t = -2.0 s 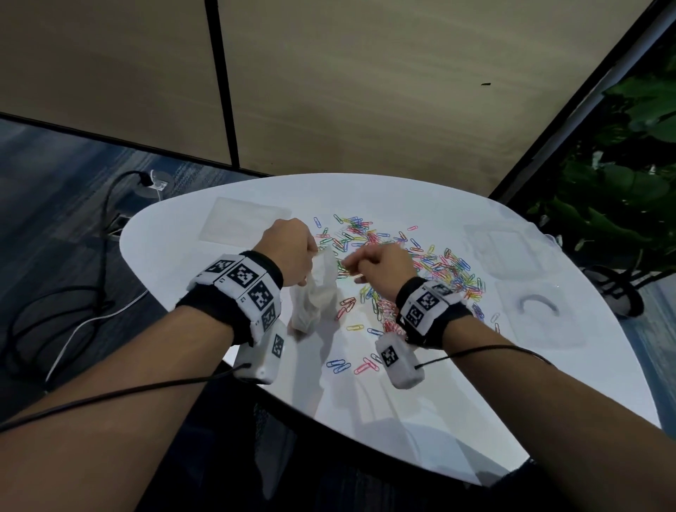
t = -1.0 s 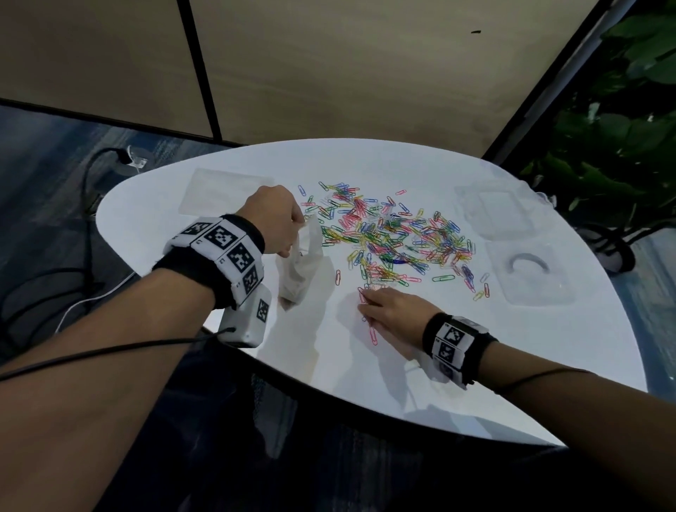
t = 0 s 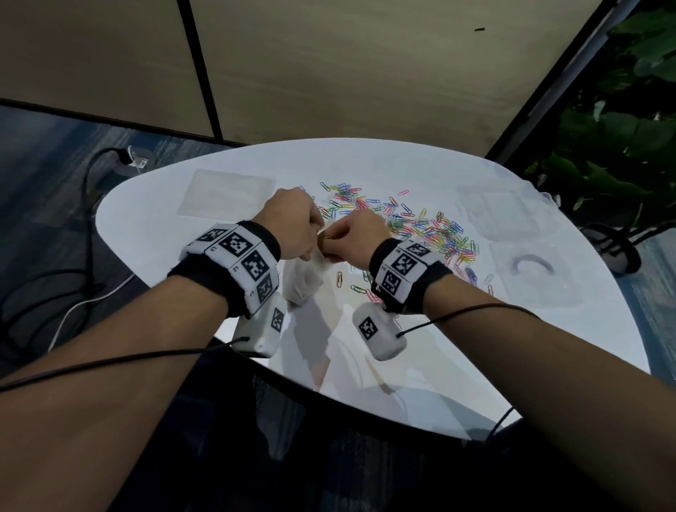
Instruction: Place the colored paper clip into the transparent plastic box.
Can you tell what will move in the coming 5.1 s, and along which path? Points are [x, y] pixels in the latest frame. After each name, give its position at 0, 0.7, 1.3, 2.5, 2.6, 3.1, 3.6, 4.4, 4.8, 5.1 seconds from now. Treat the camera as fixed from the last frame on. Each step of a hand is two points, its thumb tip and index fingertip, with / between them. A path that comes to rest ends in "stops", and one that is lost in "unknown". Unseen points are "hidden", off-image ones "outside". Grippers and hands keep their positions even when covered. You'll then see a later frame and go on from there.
small translucent plastic bag: [303, 274] [303, 265] [307, 265] [315, 271] [314, 275] [311, 265] [316, 267] [322, 270] [312, 275] [311, 269]
left hand: [308, 221]/[319, 233] [299, 222]/[305, 223] [302, 229]/[309, 232] [312, 227]/[322, 233] [316, 231]/[324, 235] [307, 229]/[314, 226] [314, 231]/[321, 228] [323, 236]/[332, 236] [314, 236]/[326, 239] [311, 236]/[318, 231]
right hand: [327, 245]/[324, 251] [364, 298]/[342, 275] [396, 269]/[394, 267] [352, 227]/[336, 232] [349, 237]/[332, 239] [357, 300]/[349, 293] [389, 305]/[372, 283] [350, 231]/[347, 225] [332, 242]/[331, 240] [360, 247]/[329, 237]

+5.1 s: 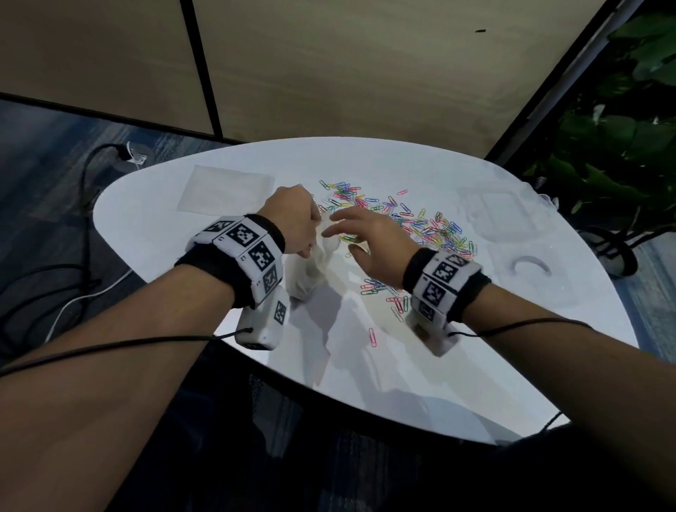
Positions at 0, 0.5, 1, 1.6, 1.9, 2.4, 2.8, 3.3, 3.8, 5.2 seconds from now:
small translucent plastic bag: [308, 266] [315, 264] [318, 265] [340, 268] [341, 269] [341, 261] [340, 261] [342, 263] [340, 270] [349, 262]
bunch of colored paper clips: hidden hidden hidden hidden hidden hidden hidden [418, 269] [364, 249] hidden
left hand: [308, 233]/[316, 229] [315, 241]/[322, 232] [313, 238]/[325, 234] [349, 231]/[357, 236] [347, 234]/[357, 237] [342, 237]/[346, 229] [342, 238]/[346, 226] [345, 239]/[352, 230] [351, 242]/[357, 235] [349, 228]/[359, 224]
right hand: [357, 245]/[327, 234] [385, 337]/[362, 310] [400, 274]/[394, 280] [364, 236]/[360, 229] [361, 245]/[356, 237] [374, 322]/[357, 291] [412, 290]/[402, 264] [424, 268]/[420, 266] [372, 248]/[365, 241] [426, 277]/[423, 284]

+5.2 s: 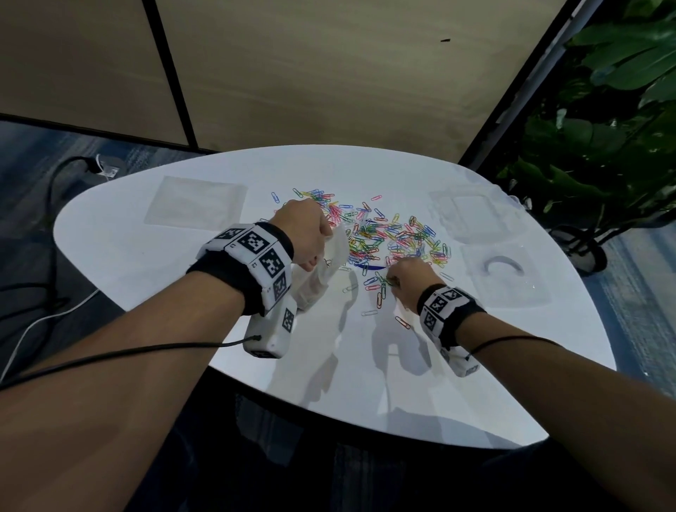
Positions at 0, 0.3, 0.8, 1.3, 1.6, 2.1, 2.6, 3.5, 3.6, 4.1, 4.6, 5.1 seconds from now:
small translucent plastic bag: [320, 270] [323, 271] [313, 280] [317, 270] [312, 270] [299, 267] [301, 269] [297, 265] [296, 264] [297, 266] [310, 267] [307, 274]
bunch of colored paper clips: [387, 280] [386, 268] [329, 253] hidden hidden hidden hidden hidden hidden hidden hidden hidden
bunch of colored paper clips: hidden hidden hidden hidden hidden hidden hidden hidden hidden [331, 252] [354, 249] [319, 242]
left hand: [318, 236]/[329, 231] [319, 237]/[331, 233] [322, 241]/[333, 240] [312, 234]/[323, 231] [309, 239]/[319, 234] [284, 229]/[296, 229] [288, 228]/[301, 229] [277, 224]/[293, 222] [277, 222]/[292, 222] [280, 221]/[293, 224] [301, 228]/[313, 227] [304, 230]/[317, 227]
right hand: [401, 281]/[399, 289] [386, 267]/[388, 266] [337, 253]/[334, 247] [382, 272]/[381, 260] [384, 328]/[409, 289] [348, 256]/[356, 236] [359, 240]/[361, 236] [347, 262]/[353, 242] [346, 298]/[358, 253] [338, 260]/[330, 247] [359, 247]/[360, 247] [328, 246]/[324, 239]

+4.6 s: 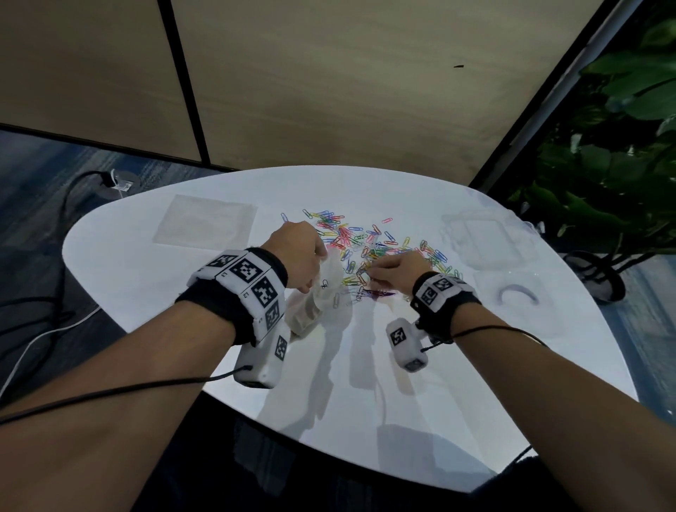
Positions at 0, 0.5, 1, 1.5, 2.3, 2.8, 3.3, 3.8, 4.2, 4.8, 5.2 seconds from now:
small translucent plastic bag: [318, 295] [315, 302] [308, 286] [305, 284] [315, 286] [301, 292] [301, 285] [304, 287] [309, 289] [308, 299] [309, 299]
bunch of colored paper clips: [363, 274] [328, 270] hidden hidden hidden hidden hidden hidden hidden hidden hidden
left hand: [310, 254]/[322, 252] [313, 257]/[327, 253] [293, 250]/[307, 243] [292, 258]/[308, 249] [306, 262]/[323, 253] [298, 248]/[313, 248] [288, 251]/[304, 245] [293, 246]/[309, 246] [304, 250]/[319, 250] [318, 252]/[328, 256] [314, 252]/[331, 260]
right hand: [369, 273]/[370, 273] [337, 273]/[333, 266] [349, 294]/[335, 274] [383, 300]/[369, 278] [345, 255]/[339, 251] [321, 261]/[317, 251] [333, 334]/[321, 302] [401, 299]/[393, 290] [382, 263]/[382, 258] [323, 268]/[318, 263] [332, 272]/[320, 272]

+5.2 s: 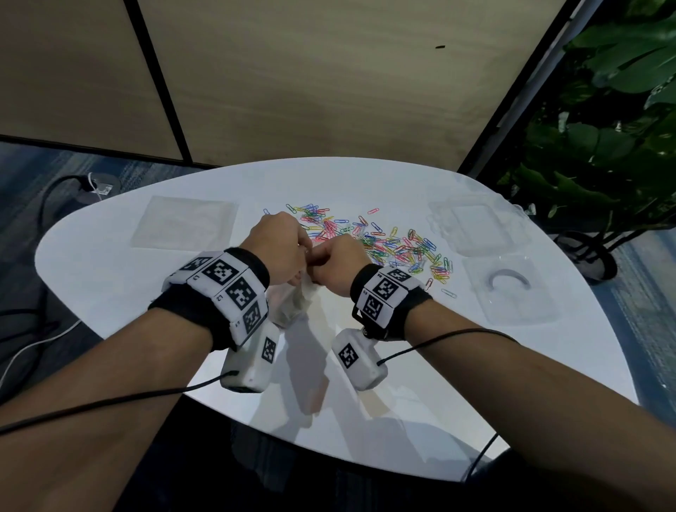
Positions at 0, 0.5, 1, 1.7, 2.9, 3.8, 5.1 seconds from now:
small translucent plastic bag: [292, 297] [293, 286] [293, 288] [308, 291] [322, 287] [314, 285] [303, 287]
bunch of colored paper clips: hidden hidden hidden hidden [434, 275] [377, 238] hidden
left hand: [294, 248]/[313, 255] [282, 250]/[298, 246] [282, 261]/[297, 249] [304, 265]/[317, 257] [312, 245]/[326, 240] [301, 244]/[314, 242] [289, 248]/[301, 243]
right hand: [315, 268]/[303, 268] [360, 259]/[343, 253] [394, 309]/[383, 293] [374, 250]/[370, 251] [413, 294]/[439, 279] [381, 240]/[376, 240] [377, 267]/[370, 242]

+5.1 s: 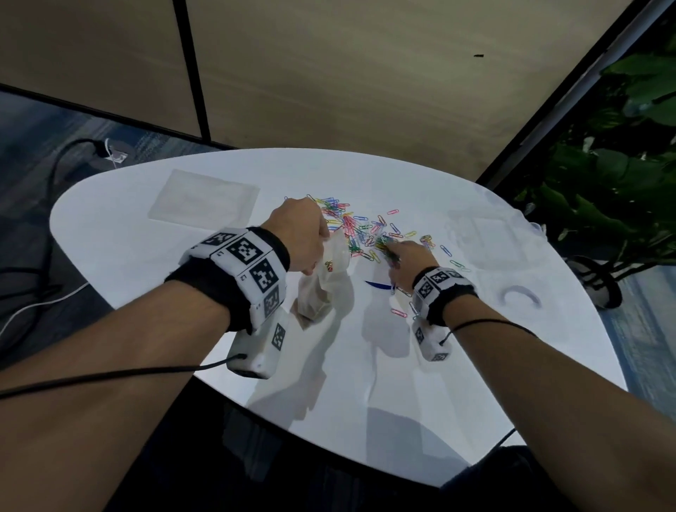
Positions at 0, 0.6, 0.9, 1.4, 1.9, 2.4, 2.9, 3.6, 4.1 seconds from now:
small translucent plastic bag: [322, 280] [327, 282] [328, 290] [327, 295] [327, 286] [330, 285] [329, 284] [332, 299] [333, 289]
bunch of colored paper clips: [387, 251] [395, 244] [346, 263] [350, 274] hidden hidden hidden hidden hidden
bunch of colored paper clips: hidden hidden hidden hidden [426, 246] [383, 243] [399, 235] [352, 259] hidden
left hand: [314, 238]/[325, 235] [320, 241]/[332, 238] [330, 248]/[340, 246] [335, 247]/[350, 252] [318, 251]/[334, 247] [318, 251]/[336, 247] [321, 256]/[336, 248] [346, 249]/[359, 254] [334, 240]/[347, 242]
right hand: [392, 268]/[388, 242] [402, 246]/[399, 242] [353, 258]/[348, 256] [367, 265]/[354, 262] [423, 258]/[439, 245] [385, 248]/[380, 238] [399, 239]/[401, 236] [355, 266]/[349, 266] [377, 254]/[363, 250]

